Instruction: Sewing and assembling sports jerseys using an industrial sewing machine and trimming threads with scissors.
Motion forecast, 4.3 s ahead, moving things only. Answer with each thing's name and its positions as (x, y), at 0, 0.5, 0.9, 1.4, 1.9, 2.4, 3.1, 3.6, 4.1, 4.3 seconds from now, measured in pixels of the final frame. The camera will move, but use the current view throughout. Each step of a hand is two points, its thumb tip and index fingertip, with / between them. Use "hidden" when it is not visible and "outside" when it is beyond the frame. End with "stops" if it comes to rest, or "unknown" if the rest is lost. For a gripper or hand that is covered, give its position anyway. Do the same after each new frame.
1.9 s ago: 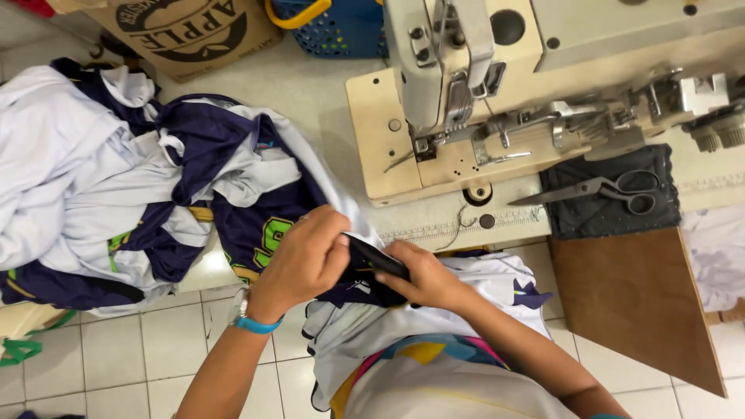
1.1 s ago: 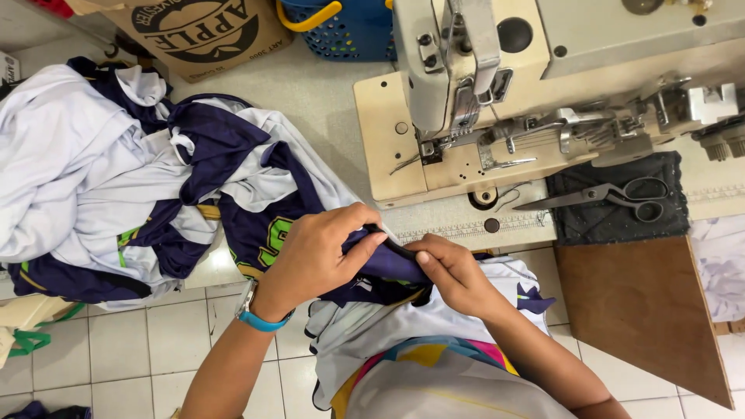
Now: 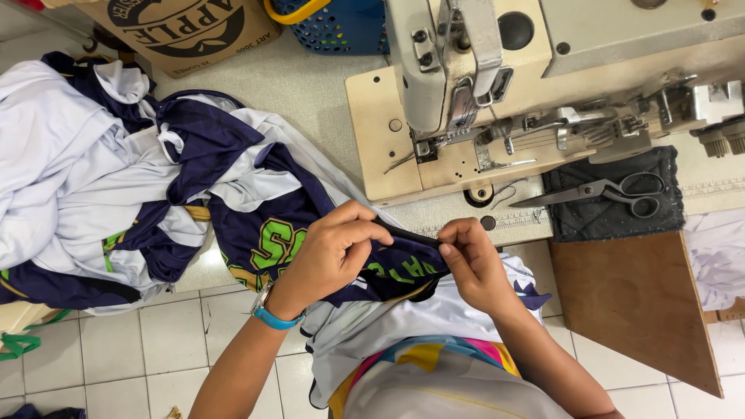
navy and white jersey with green lettering: (303, 239) (309, 234) (324, 233) (345, 222) (346, 218) (339, 220) (339, 219) (342, 214) (339, 222) (346, 229)
left hand: (369, 230)/(391, 241) (386, 221)/(390, 212) (415, 201)/(408, 199) (443, 170)/(434, 161) (429, 188)/(434, 172) (423, 195)/(433, 161) (441, 208)/(439, 167) (442, 209)/(440, 167) (436, 210)/(442, 180) (437, 282)/(424, 266)
right hand: (449, 244)/(441, 237) (421, 249)/(423, 230) (442, 240)/(435, 234) (449, 227)/(452, 203) (468, 176)/(441, 170) (476, 166)/(451, 154) (468, 172)/(440, 165) (463, 168)/(436, 160) (461, 222)/(459, 211) (445, 247)/(440, 255)

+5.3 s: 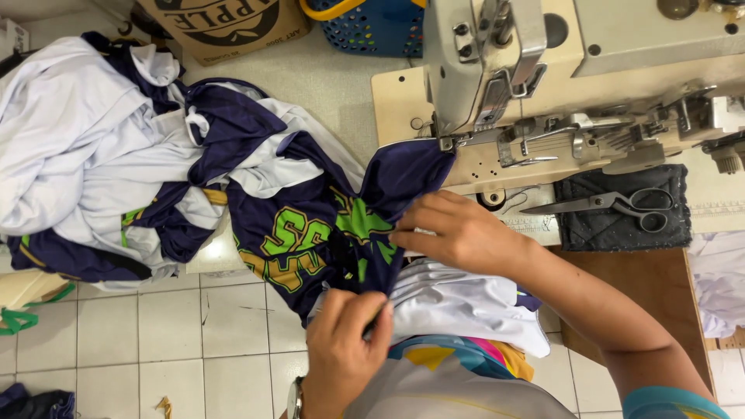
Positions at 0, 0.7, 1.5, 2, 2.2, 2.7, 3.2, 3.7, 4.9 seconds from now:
navy and white jersey with green lettering: (343, 227) (367, 211) (366, 196) (371, 185) (366, 190) (361, 194) (358, 204) (361, 202) (380, 192)
left hand: (387, 305)/(385, 300) (462, 216)/(467, 185) (451, 169)/(437, 111) (441, 161)/(437, 81) (429, 144)/(410, 76) (391, 235)/(389, 230) (334, 177)/(323, 164) (381, 281)/(393, 263) (472, 209)/(462, 198)
right hand: (406, 242)/(394, 236) (476, 262)/(468, 262) (459, 203)/(452, 203) (451, 172)/(440, 169) (456, 191)/(442, 179) (420, 224)/(418, 243) (440, 269)/(427, 268) (424, 301)/(430, 247) (478, 262)/(474, 262)

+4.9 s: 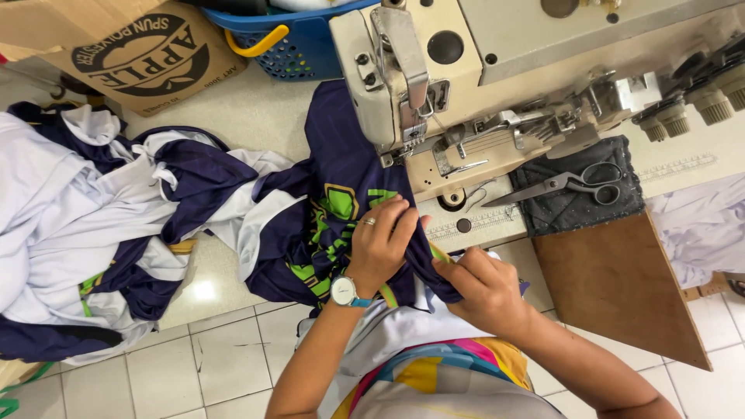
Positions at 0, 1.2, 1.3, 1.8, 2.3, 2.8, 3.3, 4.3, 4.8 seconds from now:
navy and white jersey with green lettering: (338, 215) (327, 208) (326, 209) (326, 209) (337, 217) (331, 196) (332, 194) (320, 197) (327, 190)
left hand: (431, 216)/(418, 207) (390, 192)/(399, 178) (380, 204)/(400, 176) (408, 213)/(423, 199) (394, 211)/(399, 213) (399, 206)/(399, 208) (391, 201)/(399, 189) (393, 226)/(405, 221) (375, 201)/(391, 189)
right hand: (445, 267)/(441, 268) (428, 230)/(423, 224) (425, 226)/(421, 220) (432, 224)/(422, 219) (438, 211)/(428, 214) (430, 228)/(420, 220) (433, 208)/(413, 198) (412, 205)/(392, 180) (411, 195)/(398, 184)

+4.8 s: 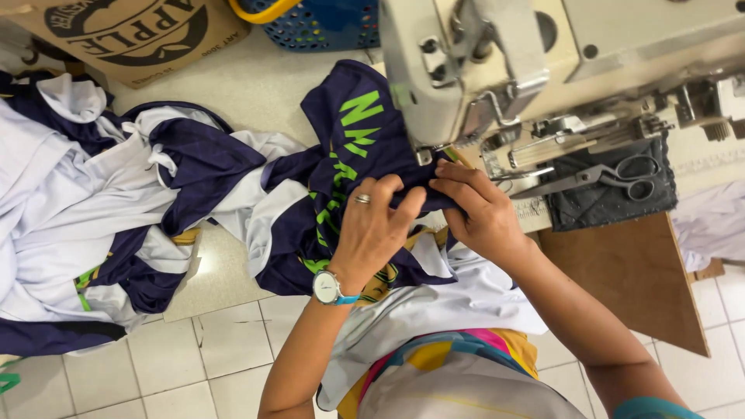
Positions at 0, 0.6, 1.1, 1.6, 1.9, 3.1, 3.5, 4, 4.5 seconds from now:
navy and white jersey with green lettering: (349, 186) (360, 190) (366, 180) (343, 186) (346, 187) (376, 185) (368, 177) (363, 183) (363, 188)
left hand: (403, 200)/(423, 188) (460, 243)/(450, 189) (454, 240)/(438, 193) (439, 205)/(429, 168) (439, 203)/(438, 185) (441, 225)/(443, 222) (430, 216)/(430, 201) (437, 218)/(427, 181) (451, 213)/(433, 164)
right hand: (443, 194)/(429, 181) (445, 215)/(433, 193) (460, 202)/(445, 200) (456, 183)/(435, 168) (434, 260)/(432, 245) (462, 218)/(449, 220) (448, 199)/(437, 197) (458, 162)/(463, 156) (453, 183)/(450, 176)

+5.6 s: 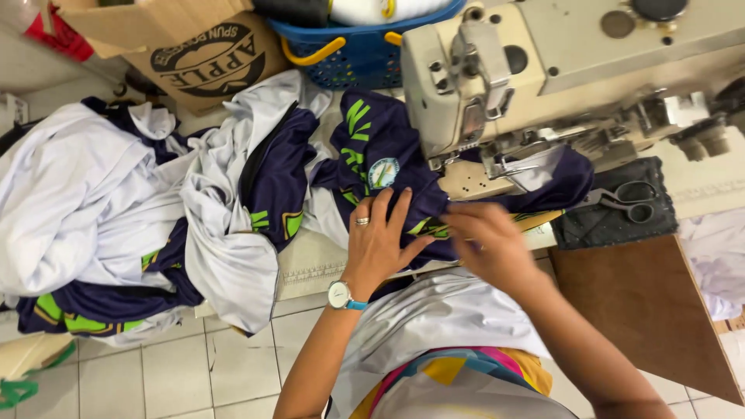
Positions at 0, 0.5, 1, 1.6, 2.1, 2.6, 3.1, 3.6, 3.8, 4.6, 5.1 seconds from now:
navy and white jersey with green lettering: (390, 198) (407, 196) (412, 200) (414, 194) (415, 191) (407, 197) (404, 197) (408, 199) (410, 198) (411, 186) (408, 189)
left hand: (432, 236)/(408, 192) (408, 212)/(408, 189) (432, 190)/(440, 191) (432, 193)/(443, 181) (429, 205)/(438, 183) (427, 206)/(432, 184) (428, 214)/(429, 178) (445, 253)/(451, 251) (443, 249)/(465, 240) (450, 197)/(454, 196) (438, 197)/(444, 185)
right hand: (458, 230)/(449, 216) (457, 207)/(446, 200) (469, 212)/(463, 208) (467, 200)/(452, 195) (462, 197)/(445, 189) (472, 195)/(448, 184) (466, 201)/(455, 184) (449, 232)/(436, 201) (435, 239)/(425, 208) (471, 212)/(453, 203) (462, 193)/(449, 190)

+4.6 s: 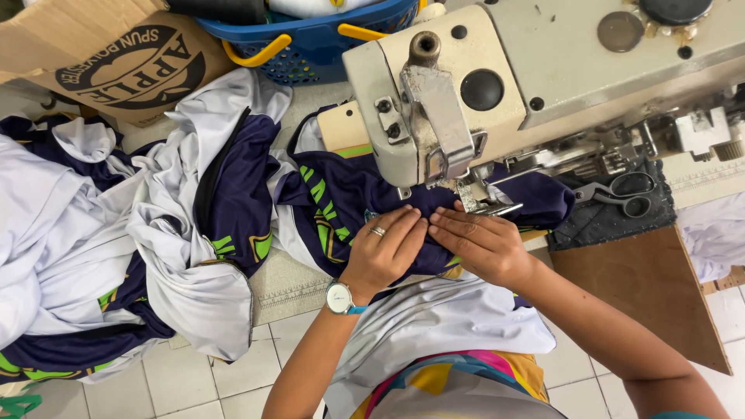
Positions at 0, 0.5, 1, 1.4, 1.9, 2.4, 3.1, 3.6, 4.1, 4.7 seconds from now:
navy and white jersey with green lettering: (378, 215) (376, 216) (376, 219) (370, 229) (383, 226) (377, 222) (380, 227) (379, 219) (370, 251) (375, 249)
left hand: (424, 223)/(430, 221) (412, 220)/(418, 207) (406, 226)/(406, 206) (395, 291)/(400, 287) (421, 282)/(435, 277) (421, 229)/(423, 228) (417, 226)/(415, 199) (394, 253)/(368, 240) (389, 326)/(394, 311) (398, 341)/(403, 340)
right hand: (446, 249)/(427, 234) (436, 221)/(423, 215) (442, 210)/(422, 196) (429, 244)/(409, 224) (434, 233)/(426, 215) (444, 241)/(435, 230) (440, 204)/(425, 191) (478, 189)/(488, 195) (422, 237)/(404, 226) (409, 258)/(398, 248)

